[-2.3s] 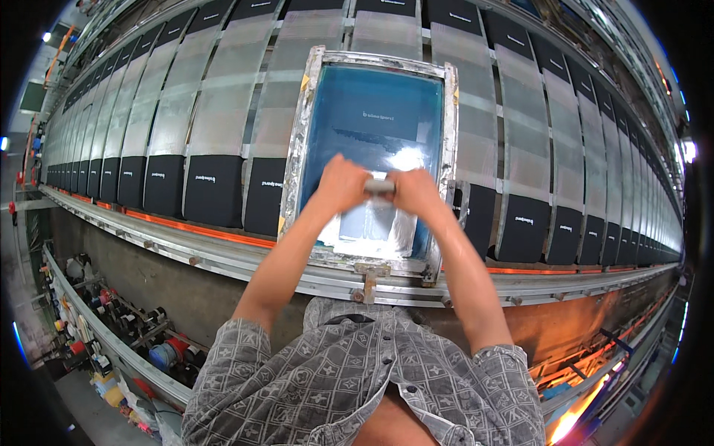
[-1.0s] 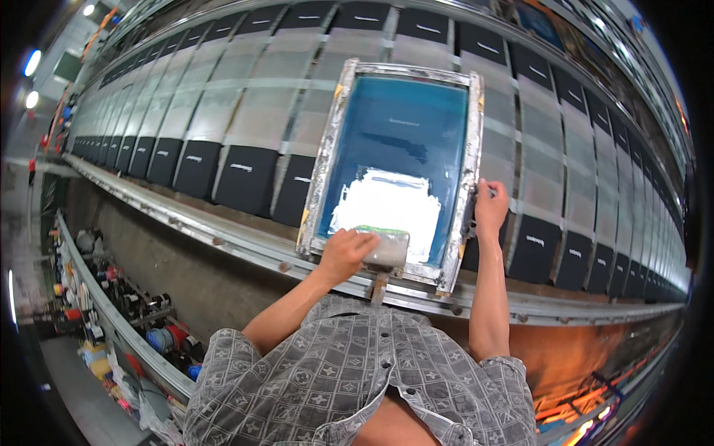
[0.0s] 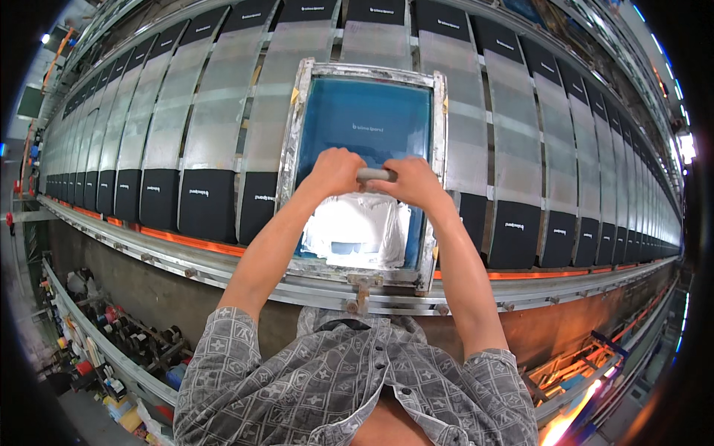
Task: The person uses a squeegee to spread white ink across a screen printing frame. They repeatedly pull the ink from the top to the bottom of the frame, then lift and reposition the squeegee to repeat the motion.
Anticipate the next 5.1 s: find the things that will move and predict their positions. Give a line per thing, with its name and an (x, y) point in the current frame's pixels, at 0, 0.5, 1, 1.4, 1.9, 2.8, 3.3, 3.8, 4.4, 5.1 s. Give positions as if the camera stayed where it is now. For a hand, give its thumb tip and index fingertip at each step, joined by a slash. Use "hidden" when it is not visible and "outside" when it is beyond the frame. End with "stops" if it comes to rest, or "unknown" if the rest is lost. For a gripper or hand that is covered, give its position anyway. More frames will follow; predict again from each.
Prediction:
gray-handled squeegee: (370, 177) (372, 181) (373, 176) (371, 208) (343, 258) (289, 169) (290, 179) (292, 175) (287, 184) (203, 231)
metal screen printing frame with blue mesh: (365, 167) (365, 167) (365, 167) (365, 167) (349, 164) (285, 162) (285, 162) (285, 162) (287, 168) (223, 156)
left hand: (361, 192)/(357, 179) (363, 195)/(358, 186) (364, 192)/(360, 181) (355, 217)/(352, 207) (320, 265)/(332, 253) (279, 183)/(275, 171) (279, 191)/(275, 182) (282, 187)/(275, 178) (276, 191)/(275, 186) (190, 225)/(198, 222)
right hand: (382, 185)/(392, 178) (379, 193)/(388, 188) (379, 192)/(389, 184) (427, 193)/(437, 188) (442, 172)/(445, 178) (289, 171)/(302, 163) (301, 188)/(304, 185) (301, 184)/(306, 179) (374, 171)/(380, 177) (290, 163)/(299, 168)

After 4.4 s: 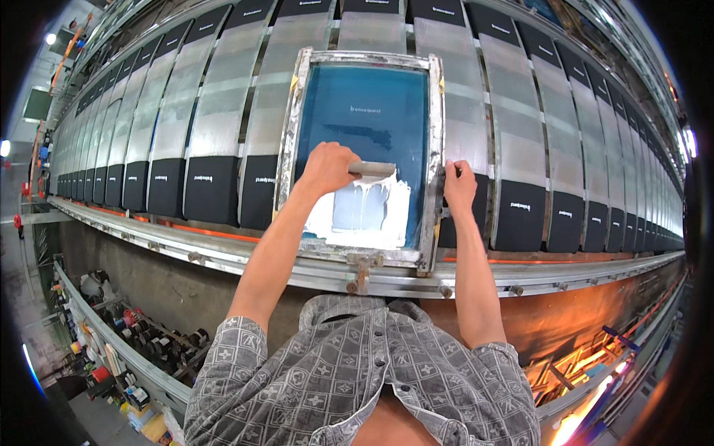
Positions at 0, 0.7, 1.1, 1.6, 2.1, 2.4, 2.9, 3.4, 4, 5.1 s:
gray-handled squeegee: (368, 169) (269, 220) (310, 205) (275, 173) (285, 212) (288, 157) (286, 184) (284, 211) (274, 219) (223, 159)
metal screen printing frame with blue mesh: (363, 154) (287, 140) (290, 143) (275, 141) (275, 141) (275, 141) (275, 141) (275, 141) (284, 144) (220, 144)
left hand: (355, 177)/(354, 171) (252, 214)/(263, 211) (304, 195)/(306, 201) (270, 182)/(262, 176) (277, 216)/(273, 209) (277, 167)/(272, 160) (277, 190)/(270, 182) (276, 213)/(270, 206) (255, 219)/(262, 209) (214, 167)/(210, 159)
right hand: (451, 160)/(455, 166) (370, 148)/(376, 154) (368, 150)/(376, 153) (289, 166)/(301, 155) (294, 217)/(298, 209) (298, 167)/(303, 161) (297, 191)/(301, 182) (288, 210)/(300, 197) (369, 137)/(376, 149) (238, 138)/(255, 138)

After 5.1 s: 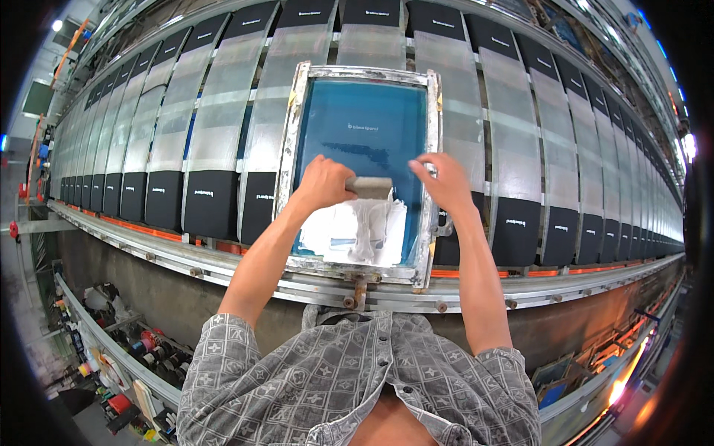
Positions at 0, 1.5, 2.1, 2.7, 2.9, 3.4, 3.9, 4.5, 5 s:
gray-handled squeegee: (366, 187) (368, 171) (369, 185) (295, 234) (280, 231) (287, 193) (287, 229) (287, 227) (291, 188)
metal screen printing frame with blue mesh: (361, 168) (361, 168) (361, 170) (299, 163) (287, 160) (281, 164) stops
left hand: (351, 196)/(344, 185) (356, 182)/(354, 173) (353, 196)/(347, 187) (283, 243)/(284, 231) (271, 236)/(269, 228) (276, 204)/(269, 193) (279, 231)/(272, 225) (278, 229)/(274, 222) (282, 195)/(277, 192)
right hand: (411, 169)/(420, 170) (378, 183)/(384, 174) (440, 181)/(450, 181) (389, 169)/(392, 177) (374, 170)/(378, 179) (328, 165)/(342, 164) (291, 237)/(299, 226) (294, 234)/(301, 224) (294, 203)/(304, 192)

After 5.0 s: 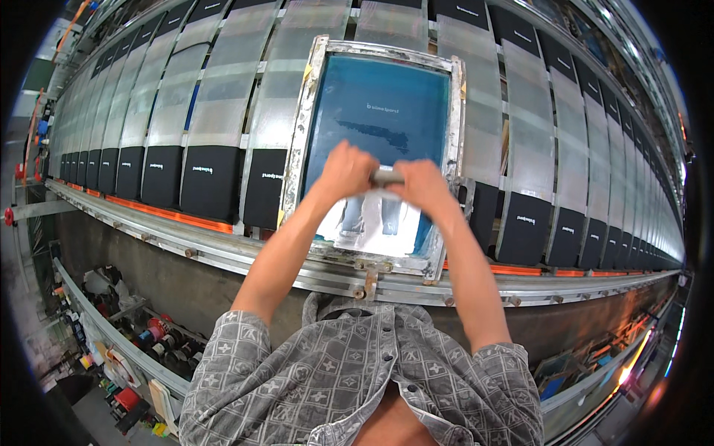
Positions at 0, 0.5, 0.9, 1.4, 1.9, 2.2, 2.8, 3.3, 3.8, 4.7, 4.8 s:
gray-handled squeegee: (384, 178) (382, 162) (349, 231) (282, 212) (288, 159) (290, 194) (290, 200) (295, 142) (295, 173) (217, 207) (218, 209)
metal screen printing frame with blue mesh: (378, 152) (374, 150) (352, 140) (295, 137) (288, 140) (288, 140) (288, 140) (288, 140) (288, 140) (227, 138) (231, 141)
left hand: (371, 185)/(366, 181) (369, 172)/(365, 161) (319, 236)/(333, 223) (273, 217)/(272, 209) (282, 169)/(276, 159) (284, 195)/(277, 192) (282, 200)/(276, 197) (288, 154)/(281, 144) (281, 182)/(275, 172) (208, 211)/(206, 204) (209, 211)/(207, 206)
right hand: (388, 195)/(399, 184) (464, 165)/(469, 168) (442, 154)/(445, 160) (379, 153)/(386, 158) (305, 149)/(321, 145) (297, 202)/(305, 193) (298, 205)/(305, 196) (302, 157)/(309, 146) (353, 162)/(369, 154) (302, 148)/(309, 154) (303, 148)/(310, 154)

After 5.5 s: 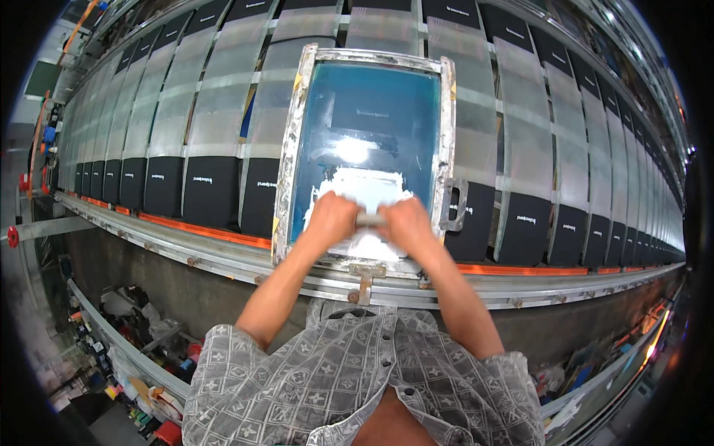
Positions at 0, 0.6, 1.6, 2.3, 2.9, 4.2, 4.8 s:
gray-handled squeegee: (367, 221) (369, 230) (374, 165) (280, 221) (286, 160) (292, 148) (292, 156)
metal screen printing frame with blue mesh: (369, 156) (369, 156) (368, 156) (286, 147) (283, 150) (283, 150) (292, 148)
left hand: (363, 222)/(360, 214) (362, 231)/(359, 223) (358, 175)/(357, 164) (267, 227)/(271, 220) (279, 170)/(277, 157) (284, 162)/(283, 149) (280, 169)/(279, 157)
right hand: (374, 227)/(384, 215) (376, 235)/(384, 225) (452, 170)/(462, 172) (377, 158)/(383, 162) (303, 152)/(318, 145) (299, 163)/(310, 153) (378, 157)/(390, 157)

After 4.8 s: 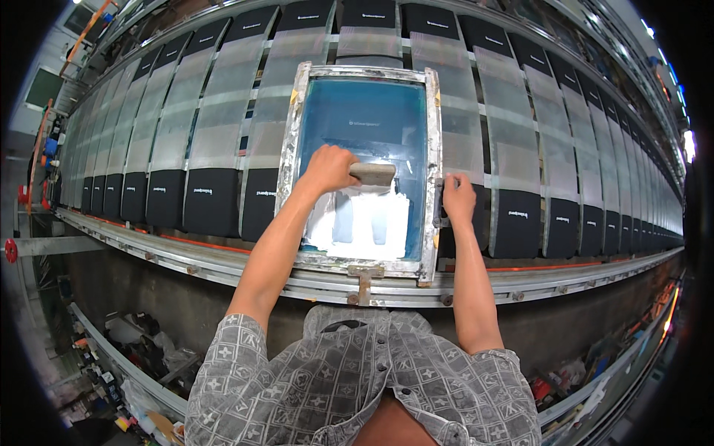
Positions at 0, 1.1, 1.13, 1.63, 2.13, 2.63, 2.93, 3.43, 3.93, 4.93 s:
gray-handled squeegee: (369, 173) (290, 226) (290, 218) (288, 222) (287, 205) (288, 167) (285, 221) (279, 232) (216, 220) (220, 218)
metal screen printing frame with blue mesh: (364, 166) (291, 168) (290, 167) (284, 162) (284, 162) (284, 162) (284, 162) (291, 164) (230, 159) (223, 162)
left hand: (357, 186)/(355, 174) (276, 234)/(276, 221) (276, 228)/(275, 214) (280, 227)/(278, 218) (280, 211)/(276, 203) (281, 178)/(279, 167) (274, 230)/(273, 219) (264, 236)/(272, 228) (209, 225)/(208, 216) (214, 224)/(213, 216)
right hand: (447, 175)/(453, 175) (373, 171)/(381, 174) (370, 170)/(380, 171) (299, 227)/(304, 218) (297, 209)/(304, 202) (297, 178)/(305, 169) (291, 227)/(301, 208) (373, 161)/(381, 162) (293, 164)/(300, 167) (229, 224)/(233, 216)

